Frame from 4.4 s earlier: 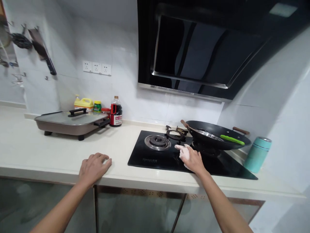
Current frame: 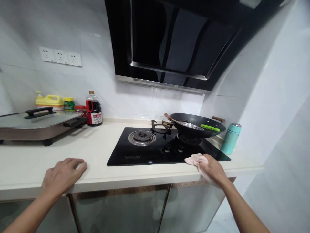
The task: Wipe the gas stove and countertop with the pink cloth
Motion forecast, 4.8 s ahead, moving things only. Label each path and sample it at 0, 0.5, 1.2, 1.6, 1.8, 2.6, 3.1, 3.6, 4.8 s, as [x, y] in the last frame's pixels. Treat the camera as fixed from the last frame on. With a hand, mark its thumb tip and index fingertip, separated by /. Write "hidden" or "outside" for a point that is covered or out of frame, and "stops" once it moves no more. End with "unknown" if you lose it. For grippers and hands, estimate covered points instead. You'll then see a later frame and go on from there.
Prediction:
pink cloth: [199, 162] [195, 155] [222, 166] [185, 169] [144, 171] [155, 146] [130, 159] [128, 166] [121, 165]
left hand: [84, 164]/[84, 164] [84, 163]/[84, 164] [85, 164]/[85, 165] [86, 164]/[85, 164] [86, 164]/[86, 164] [84, 167]/[85, 168] [85, 166]/[86, 167] [125, 173]/[127, 157] [125, 170]/[125, 159]
right hand: [201, 163]/[199, 159] [190, 149]/[191, 148] [216, 157]/[213, 158] [182, 160]/[184, 162] [139, 167]/[144, 165] [154, 137]/[159, 138] [123, 153]/[129, 151] [150, 153]/[148, 150] [187, 163]/[185, 162]

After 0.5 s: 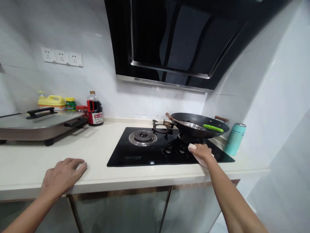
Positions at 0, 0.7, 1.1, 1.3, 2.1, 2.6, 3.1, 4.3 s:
pink cloth: [198, 155] [226, 168] [187, 170] [145, 172] [156, 146] [131, 159] [129, 167] [122, 166]
left hand: [85, 163]/[85, 164] [86, 164]/[86, 165] [87, 164]/[86, 164] [87, 165]/[87, 164] [85, 167]/[86, 168] [86, 166]/[87, 167] [125, 174]/[128, 158] [125, 171]/[126, 159]
right hand: [192, 149]/[193, 149] [220, 158]/[216, 158] [184, 161]/[186, 163] [140, 167]/[144, 165] [155, 137]/[160, 138] [124, 153]/[130, 151] [151, 154]/[148, 150] [189, 164]/[187, 163]

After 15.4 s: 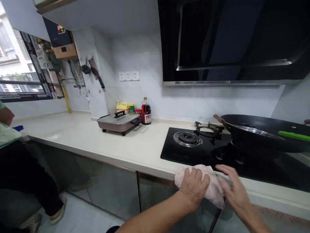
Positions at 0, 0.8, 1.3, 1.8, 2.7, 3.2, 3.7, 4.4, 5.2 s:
pink cloth: [206, 181] [168, 168] [205, 179] outside [214, 182] [297, 178] [254, 161] [223, 147] [234, 147]
left hand: [204, 183]/[206, 175] [151, 150]/[149, 150] [149, 148]/[147, 150] [149, 149]/[147, 150] [151, 150]/[149, 152] [151, 151]/[150, 154] [152, 151]/[150, 154] [151, 151]/[149, 154] [150, 150]/[149, 153]
right hand: [218, 178]/[215, 169] [153, 170]/[148, 161] [201, 188]/[193, 175] outside [221, 194]/[210, 173] [292, 172]/[298, 163] [253, 158]/[243, 150] [222, 148]/[221, 147] [225, 152]/[220, 152]

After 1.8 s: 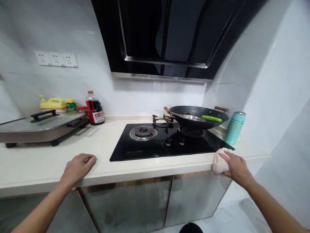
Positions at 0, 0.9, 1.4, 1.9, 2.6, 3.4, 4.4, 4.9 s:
pink cloth: [221, 161] [162, 171] [211, 147] [191, 142] [172, 136] [178, 134] [186, 152] [140, 156]
right hand: [224, 170]/[219, 155] [168, 179]/[159, 164] [209, 144]/[211, 137] [190, 140]/[185, 135] [171, 137]/[171, 136] [172, 141]/[169, 141] [181, 154]/[182, 145] [139, 159]/[134, 155]

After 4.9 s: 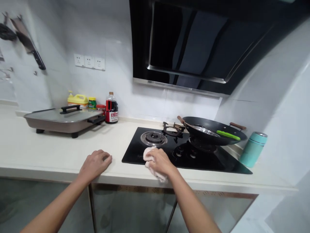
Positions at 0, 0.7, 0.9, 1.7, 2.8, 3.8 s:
pink cloth: [152, 161] [161, 152] [163, 151] [193, 168] [147, 168] [240, 178]

